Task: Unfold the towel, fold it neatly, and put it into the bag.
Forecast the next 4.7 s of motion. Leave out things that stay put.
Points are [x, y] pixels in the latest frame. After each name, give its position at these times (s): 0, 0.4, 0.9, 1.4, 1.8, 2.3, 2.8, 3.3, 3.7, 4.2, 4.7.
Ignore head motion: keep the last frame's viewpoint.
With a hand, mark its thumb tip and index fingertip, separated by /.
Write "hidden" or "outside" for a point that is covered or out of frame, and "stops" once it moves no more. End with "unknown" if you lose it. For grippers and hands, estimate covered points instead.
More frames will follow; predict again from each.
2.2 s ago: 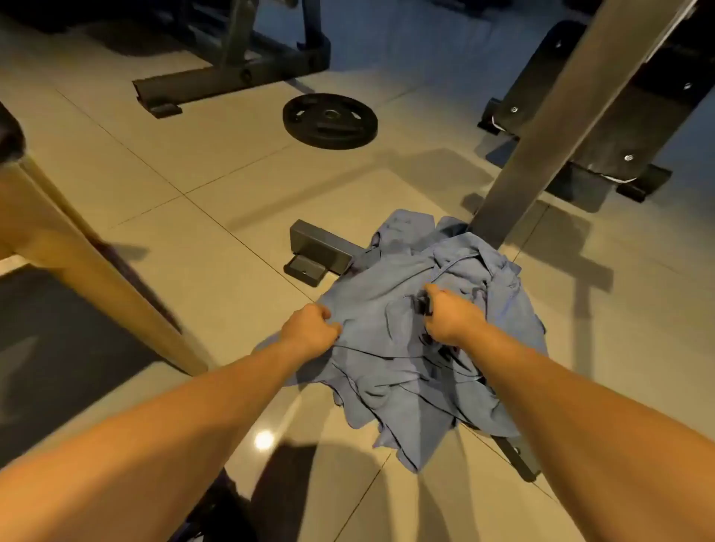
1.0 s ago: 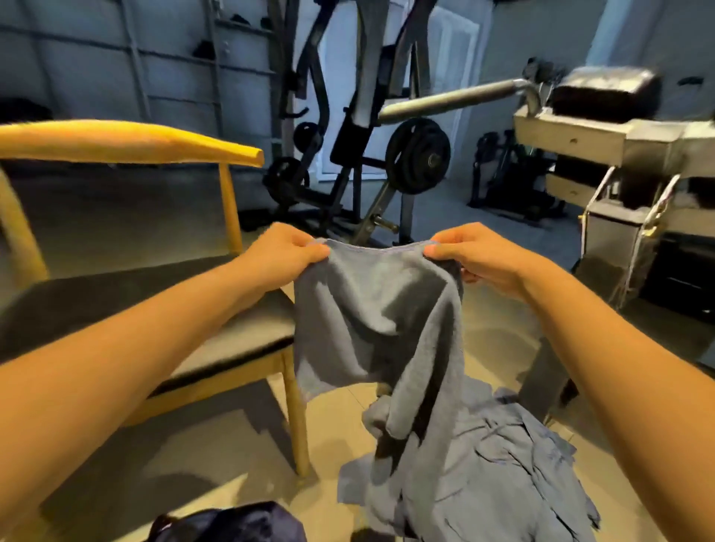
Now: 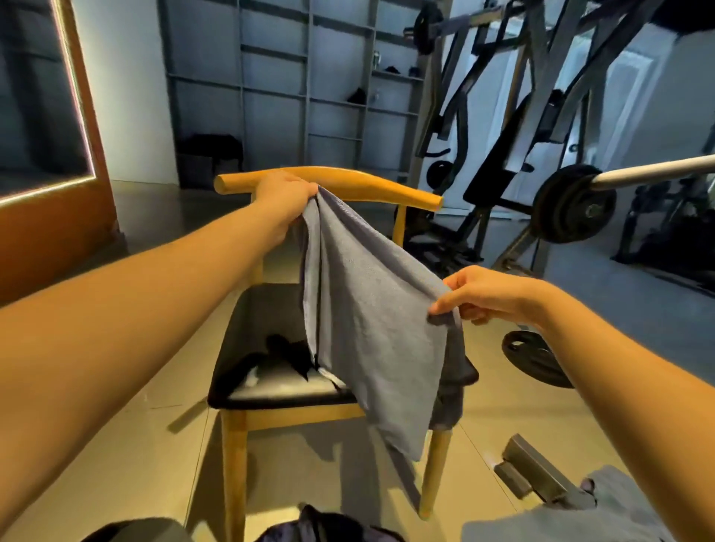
blue-gray towel: [380, 313] [351, 293] [374, 328] [370, 308] [367, 318] [362, 349] [369, 365] [366, 365] [367, 367] [368, 371] [405, 349]
left hand: [314, 181]/[313, 186] [315, 254]/[316, 258] [339, 332]/[331, 333] [329, 310]/[341, 299] [346, 306]/[353, 314] [357, 287]/[364, 291] [383, 316]/[391, 320] [386, 311]/[384, 313] [382, 304]/[382, 307] [388, 315]/[386, 315] [352, 340]/[353, 340]
right hand: [429, 314]/[443, 317] [406, 319]/[415, 316] [428, 324]/[445, 338] [443, 262]/[448, 278] [430, 263]/[431, 269] [412, 287]/[417, 283] [399, 309]/[387, 313] [395, 306]/[381, 311] [388, 304]/[383, 313] [397, 316]/[389, 320] [483, 300]/[494, 298]

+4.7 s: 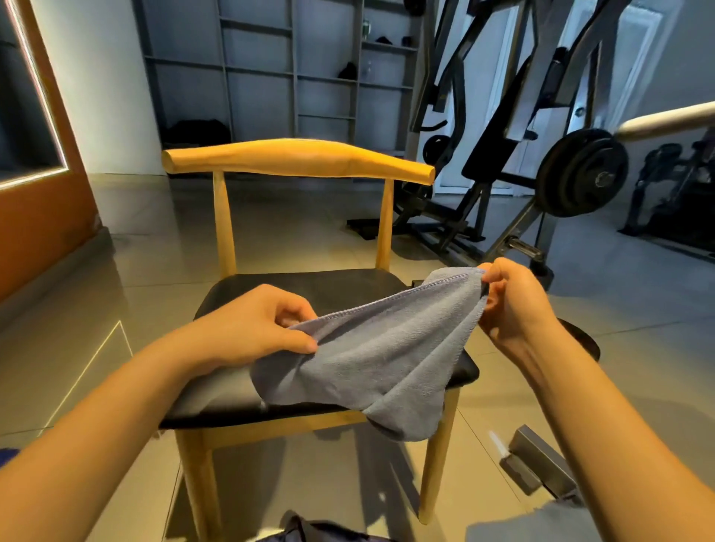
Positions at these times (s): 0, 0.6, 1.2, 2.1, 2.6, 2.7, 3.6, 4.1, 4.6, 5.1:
blue-gray towel: [385, 352] [392, 374] [388, 369] [348, 353] [337, 423] [341, 431] [393, 402] [413, 390] [397, 392] [352, 394]
left hand: [318, 343]/[320, 343] [376, 338]/[395, 309] [371, 316]/[366, 326] [300, 331]/[297, 329] [277, 393]/[278, 394] [260, 388]/[265, 394] [354, 446]/[355, 448] [382, 460]/[387, 454] [334, 409]/[328, 398] [277, 354]/[272, 356]
right hand: [481, 285]/[495, 282] [428, 304]/[440, 305] [456, 287]/[458, 293] [418, 265]/[405, 256] [363, 306]/[357, 324] [333, 318]/[351, 333] [412, 236]/[423, 269] [411, 239]/[425, 269] [436, 240]/[449, 267] [405, 267]/[411, 294]

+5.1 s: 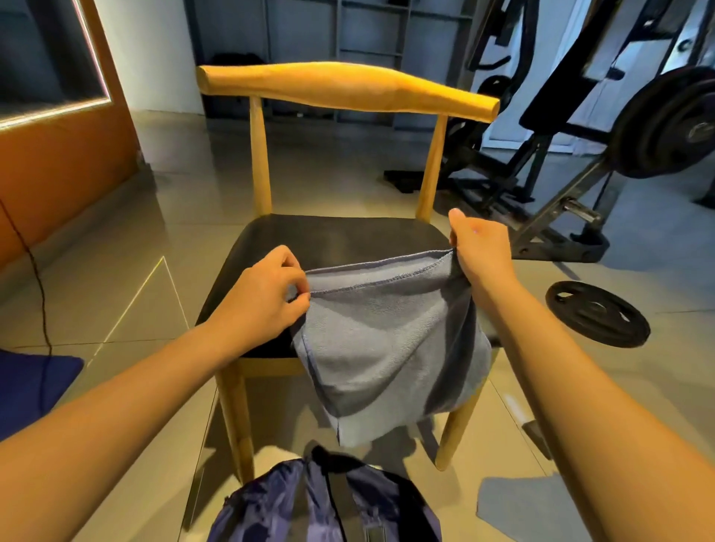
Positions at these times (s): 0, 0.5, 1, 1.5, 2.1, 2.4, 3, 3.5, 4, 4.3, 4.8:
blue-gray towel: [385, 341] [374, 352] [353, 339] [375, 298] [367, 274] [357, 268] [342, 295] [345, 262] [337, 270] [344, 270] [351, 282]
left hand: [311, 294]/[306, 296] [293, 289]/[292, 296] [267, 245]/[270, 251] [224, 185]/[239, 174] [186, 128]/[214, 132] [219, 84]/[239, 99] [274, 213]/[289, 208] [389, 289]/[385, 279] [372, 307]/[374, 279] [372, 307]/[374, 279] [275, 352]/[280, 312]
right hand: [456, 212]/[460, 243] [446, 259]/[453, 265] [456, 280]/[452, 277] [495, 217]/[493, 229] [529, 153]/[518, 178] [492, 115]/[480, 129] [414, 216]/[411, 219] [431, 278]/[433, 288] [407, 331]/[401, 336] [445, 323]/[442, 333] [451, 336]/[446, 335]

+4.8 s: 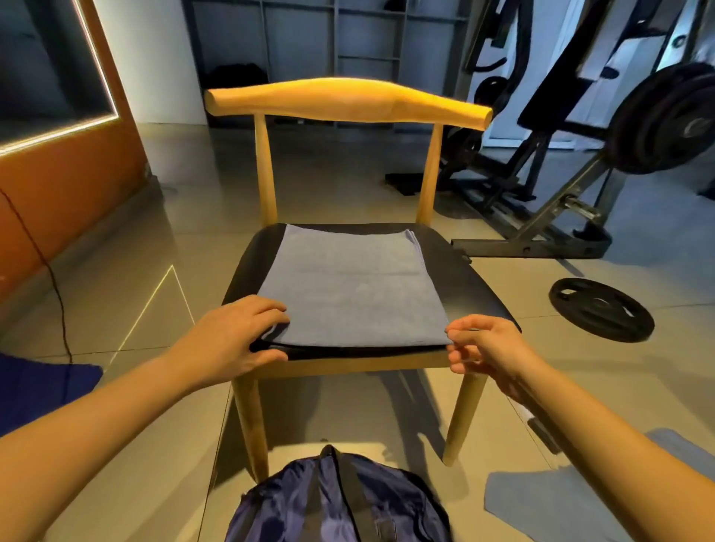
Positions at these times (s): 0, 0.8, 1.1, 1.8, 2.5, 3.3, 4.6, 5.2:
blue-gray towel: [355, 288] [376, 289] [364, 291] [360, 303] [359, 303] [354, 296] [369, 282] [363, 286]
left hand: [287, 355]/[290, 318] [268, 242]/[269, 258] [276, 236]/[279, 242] [281, 255]/[278, 262] [301, 264]/[290, 263] [300, 266]/[269, 261] [365, 341]/[362, 328] [355, 319]/[358, 313]
right hand: [451, 336]/[446, 336] [499, 264]/[502, 277] [454, 243]/[445, 248] [433, 275]/[434, 282] [417, 274]/[427, 276] [412, 269]/[413, 276] [426, 310]/[424, 306] [387, 323]/[390, 316]

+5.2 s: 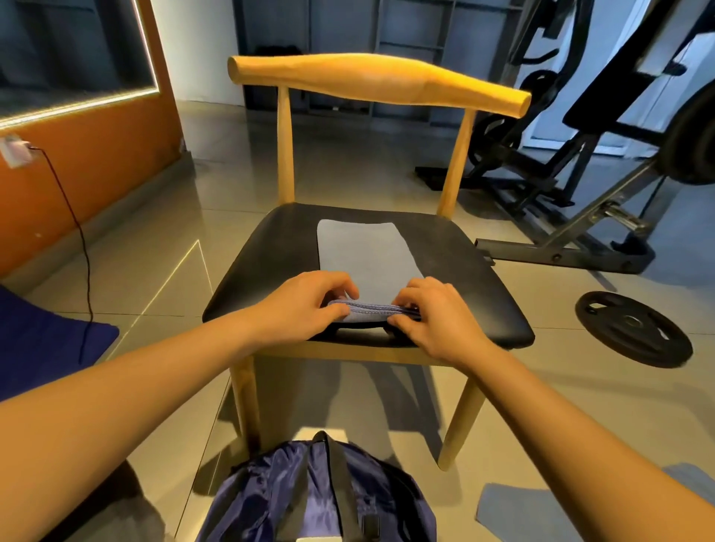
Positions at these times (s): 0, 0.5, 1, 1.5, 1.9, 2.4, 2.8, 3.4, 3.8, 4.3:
blue-gray towel: [366, 270] [368, 274] [369, 276] [370, 274] [370, 277] [374, 275] [373, 282] [372, 285] [372, 289] [371, 292]
left hand: [354, 303]/[358, 298] [340, 298]/[326, 316] [336, 311]/[336, 309] [328, 296]/[326, 305] [332, 292]/[324, 296] [337, 293]/[333, 295] [334, 280]/[316, 296] [339, 293]/[333, 296] [342, 281]/[333, 283] [332, 281]/[335, 286]
right hand: [388, 311]/[392, 305] [402, 308]/[414, 321] [421, 325]/[419, 323] [426, 309]/[413, 302] [413, 300]/[414, 297] [413, 309]/[413, 310] [412, 298]/[422, 299] [409, 308]/[417, 318] [406, 297]/[413, 300] [403, 310]/[411, 318]

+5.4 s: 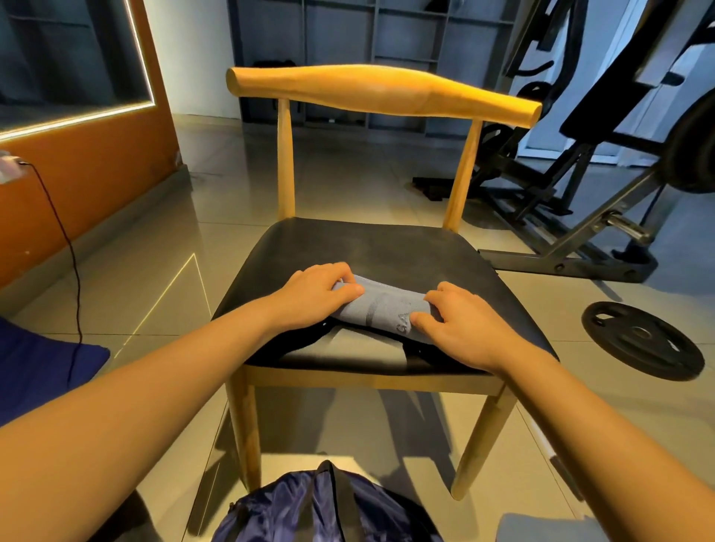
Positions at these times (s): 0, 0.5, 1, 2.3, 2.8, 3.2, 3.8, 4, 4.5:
blue-gray towel: [385, 308] [382, 301] [386, 295] [413, 523] outside outside outside outside outside
navy duffel bag: [327, 510] [327, 510] [327, 510] [327, 510] [327, 510] outside outside outside outside
left hand: [361, 284]/[349, 296] [364, 282]/[366, 282] [374, 268]/[363, 279] [392, 439]/[380, 433] [360, 531]/[350, 515] outside [292, 502]/[287, 514] [274, 526]/[273, 525] [267, 537]/[280, 521]
right hand: [413, 311]/[430, 324] [404, 298]/[409, 308] [419, 279]/[418, 301] [384, 499]/[373, 468] outside outside outside outside outside

